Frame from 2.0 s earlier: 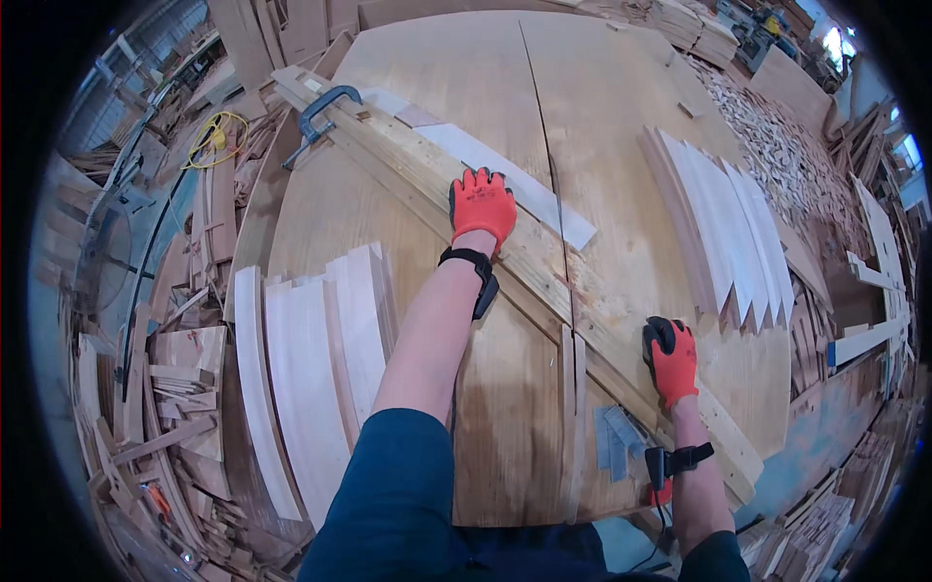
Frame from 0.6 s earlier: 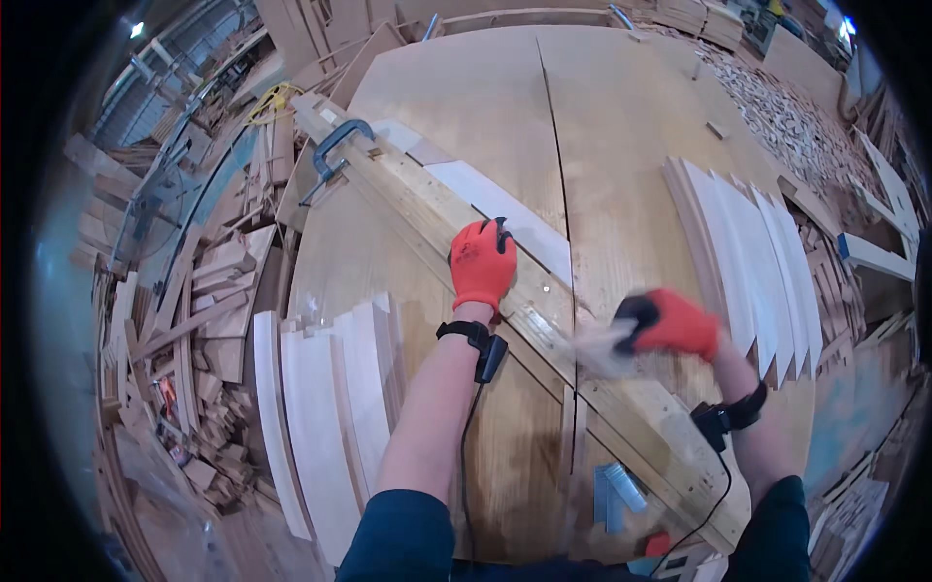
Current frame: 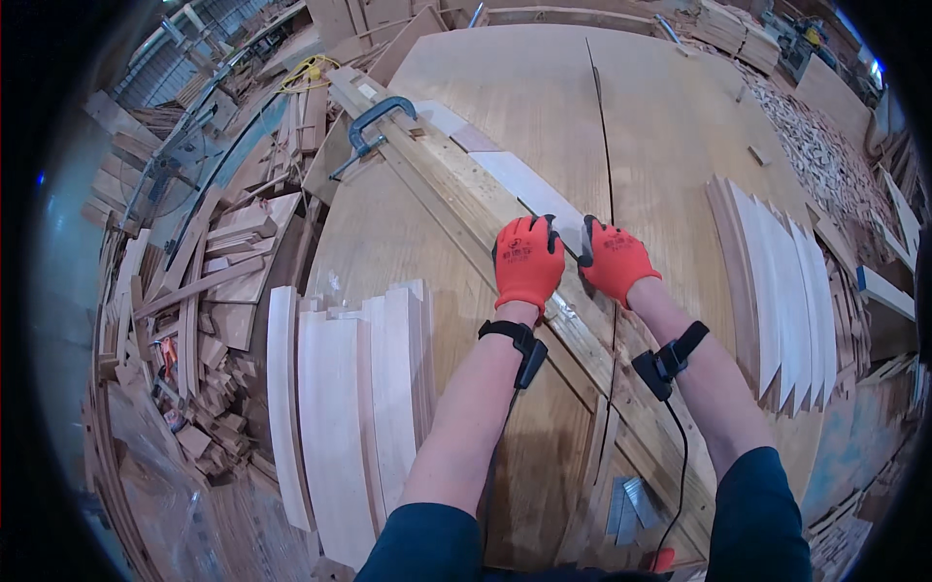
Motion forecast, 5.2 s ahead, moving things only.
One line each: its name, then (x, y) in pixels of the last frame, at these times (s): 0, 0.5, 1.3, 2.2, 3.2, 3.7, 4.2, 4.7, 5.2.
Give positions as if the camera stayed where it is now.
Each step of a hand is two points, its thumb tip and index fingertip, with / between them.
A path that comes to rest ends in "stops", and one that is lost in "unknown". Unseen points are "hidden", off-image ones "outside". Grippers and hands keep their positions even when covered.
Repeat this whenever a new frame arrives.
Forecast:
pale curved wooden slat: (536, 196) (597, 242) (822, 310) (821, 272) stops
pale curved wooden slat: hidden hidden hidden (336, 409) (707, 293) (687, 306) (680, 303) (670, 301) (668, 298)
plywood saw sled with clamped diagonal fence: (613, 349) (613, 349) (613, 349) (613, 349) (613, 349) (613, 349) (613, 349) (605, 310) (598, 306)
left hand: (556, 238)/(548, 221) (551, 239)/(545, 226) (551, 239)/(543, 220) (383, 396)/(321, 367) (537, 266)/(501, 243) (509, 292)/(479, 267) (506, 285)/(476, 261) (508, 273)/(484, 250) (519, 267)/(496, 244)
right hand: (586, 267)/(597, 229) (650, 316)/(670, 271) (804, 392)/(815, 363) (603, 463)/(597, 434) (711, 310)/(715, 278) (683, 312)/(698, 284) (677, 309)/(695, 285) (664, 311)/(681, 290) (661, 307)/(678, 288)

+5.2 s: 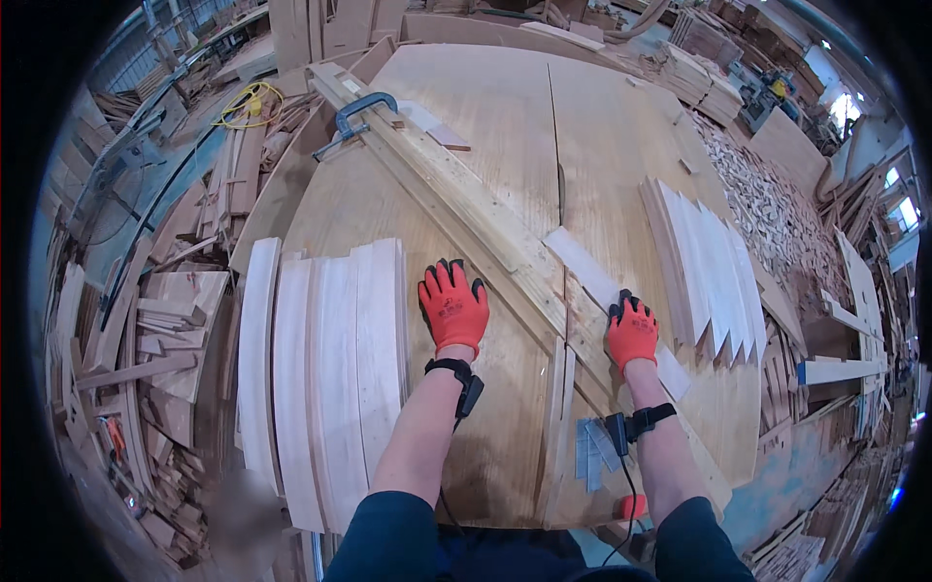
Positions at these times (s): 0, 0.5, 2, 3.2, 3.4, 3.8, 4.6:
pale curved wooden slat: (619, 308) (617, 305) (661, 324) (661, 405) (662, 394) (570, 296) (532, 249)
plywood saw sled with clamped diagonal fence: (565, 307) (565, 305) (602, 392) stops
left hand: (477, 284)/(454, 263) (477, 278)/(456, 258) (495, 347)/(469, 323) (783, 308)/(792, 260) (659, 364)/(661, 314) (546, 335)/(533, 295) (532, 278)/(520, 254)
right hand: (614, 317)/(626, 300) (613, 316)/(627, 297) (648, 348)/(660, 329) (661, 461)/(677, 432) (664, 463)/(680, 431) (603, 371)/(610, 336) (607, 325)/(609, 299)

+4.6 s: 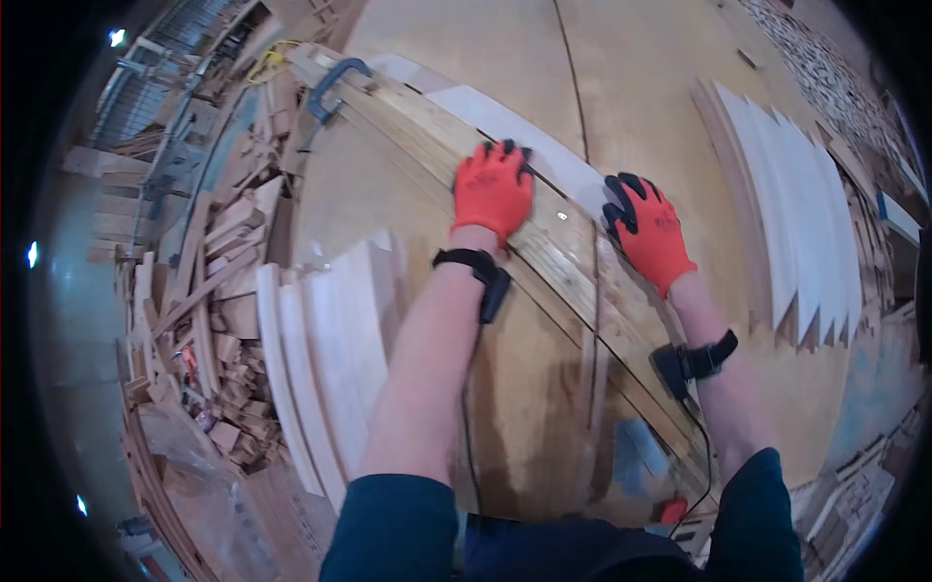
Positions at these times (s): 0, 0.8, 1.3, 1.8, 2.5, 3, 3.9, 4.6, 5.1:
pale curved wooden slat: (524, 141) (531, 107) (557, 99) (566, 88) (522, 119) (519, 124) (511, 138) (511, 123) (540, 160)
small wood offcut: hidden hidden hidden (595, 189) (595, 189) (595, 189) (637, 240) hidden hidden
plywood saw sled with clamped diagonal fence: (597, 284) (575, 237) (576, 236) (577, 235) (581, 259) (571, 265) (580, 279) (590, 229) (590, 229)
left hand: (529, 170)/(518, 146) (516, 132)/(508, 110) (533, 135)/(529, 113) (537, 133)/(534, 109) (519, 160)/(510, 134) (518, 159)/(509, 135) (511, 169)/(500, 150) (509, 170)/(505, 148) (502, 176)/(502, 158)
right hand: (618, 218)/(621, 189) (642, 280)/(650, 264) (633, 284)/(647, 280) (634, 287)/(648, 279) (647, 302)/(660, 295) (642, 307)/(654, 303) (673, 204)/(666, 193) (545, 176)/(556, 138) (591, 214)/(598, 184)

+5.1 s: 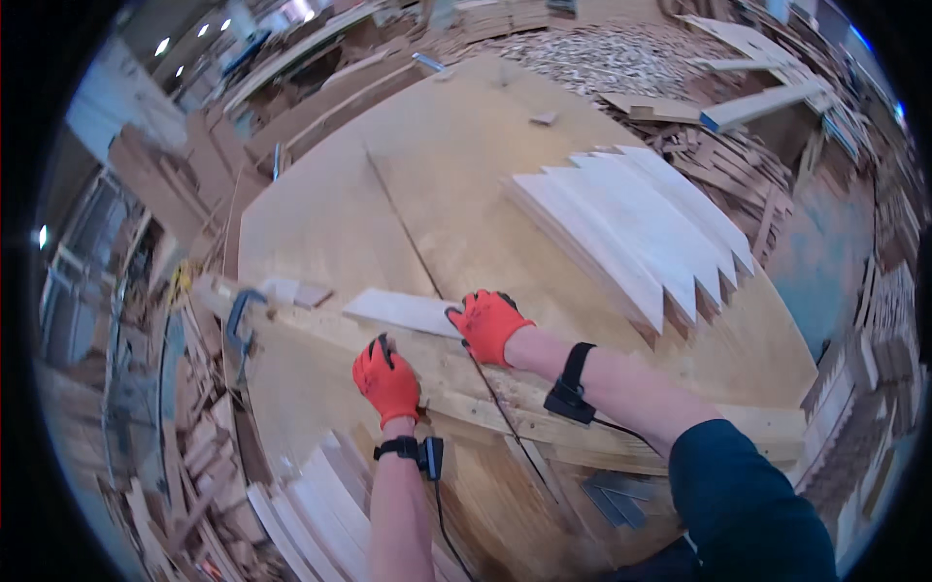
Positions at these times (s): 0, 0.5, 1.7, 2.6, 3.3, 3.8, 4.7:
pale curved wooden slat: (422, 314) (662, 193) (647, 158) stops
pinkish curved wooden slat: hidden hidden (320, 544) (394, 350) (522, 300) (514, 292) (517, 287)
plywood saw sled with clamped diagonal fence: (495, 400) (495, 400) (495, 400) (495, 400) (495, 400) (495, 400) (437, 365)
left hand: (391, 355)/(383, 340) (387, 357)/(384, 343) (330, 533)/(293, 552) (338, 322)/(350, 338) (396, 389)/(363, 388) (389, 380)/(359, 377) (391, 361)/(365, 358)
right hand: (470, 345)/(462, 318) (710, 243)/(706, 219) (600, 395)/(575, 371) (419, 408)/(422, 344) (524, 309)/(527, 280) (524, 313)/(524, 277) (530, 302)/(531, 276)

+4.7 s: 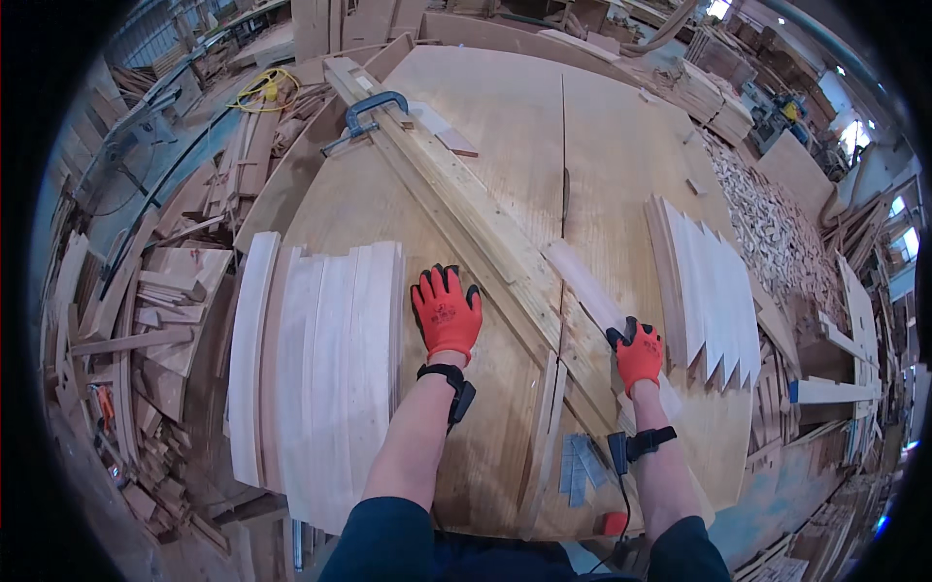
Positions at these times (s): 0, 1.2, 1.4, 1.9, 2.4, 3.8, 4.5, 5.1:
pinkish curved wooden slat: (616, 320) (610, 320) (613, 319) (624, 344) (629, 366) (635, 354) (520, 242) (529, 253)
plywood saw sled with clamped diagonal fence: (561, 323) (559, 320) (560, 319) (579, 396) stops
left hand: (471, 290)/(448, 267) (476, 289)/(456, 267) (476, 292)/(455, 271) (451, 311)/(425, 285) (451, 338)/(427, 306) (569, 358)/(567, 312) (526, 293)/(514, 263) (517, 267)/(504, 242)
right hand: (617, 340)/(632, 320) (616, 335)/(634, 316) (614, 338)/(633, 320) (615, 351)/(641, 339) (600, 385)/(618, 355) (640, 430)/(655, 397) (565, 323)/(562, 296) (606, 354)/(617, 325)

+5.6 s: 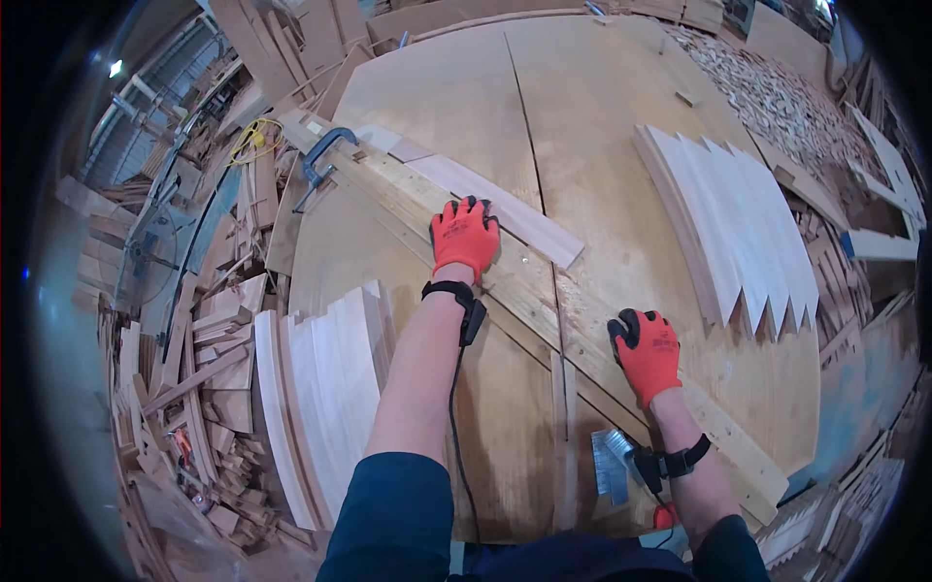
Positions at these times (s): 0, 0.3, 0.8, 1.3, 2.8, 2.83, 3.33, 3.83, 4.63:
pinkish curved wooden slat: (498, 205) (476, 192) (477, 161) (492, 144) (516, 233) (518, 233) (505, 244) (512, 231) (851, 240)
small wood offcut: hidden hidden hidden (543, 174) (580, 279) (587, 279) hidden hidden hidden
plywood saw sled with clamped diagonal fence: (559, 313) (526, 281) (521, 229) (543, 207) (600, 373) stops
left hand: (491, 221)/(477, 203) (473, 207)/(464, 193) (473, 176)/(470, 164) (484, 158)/(475, 148) (507, 256)/(490, 234) (511, 260)/(494, 238) (525, 272)/(510, 251) (521, 274)/(505, 255) (510, 274)/(499, 255)
right hand: (615, 337)/(627, 320) (587, 308)/(601, 299) (575, 250)/(596, 253) (595, 224)/(613, 232) (580, 304)/(612, 279) (586, 305)/(616, 281) (644, 201)/(644, 184) (564, 290)/(569, 243) (850, 319)/(859, 294)

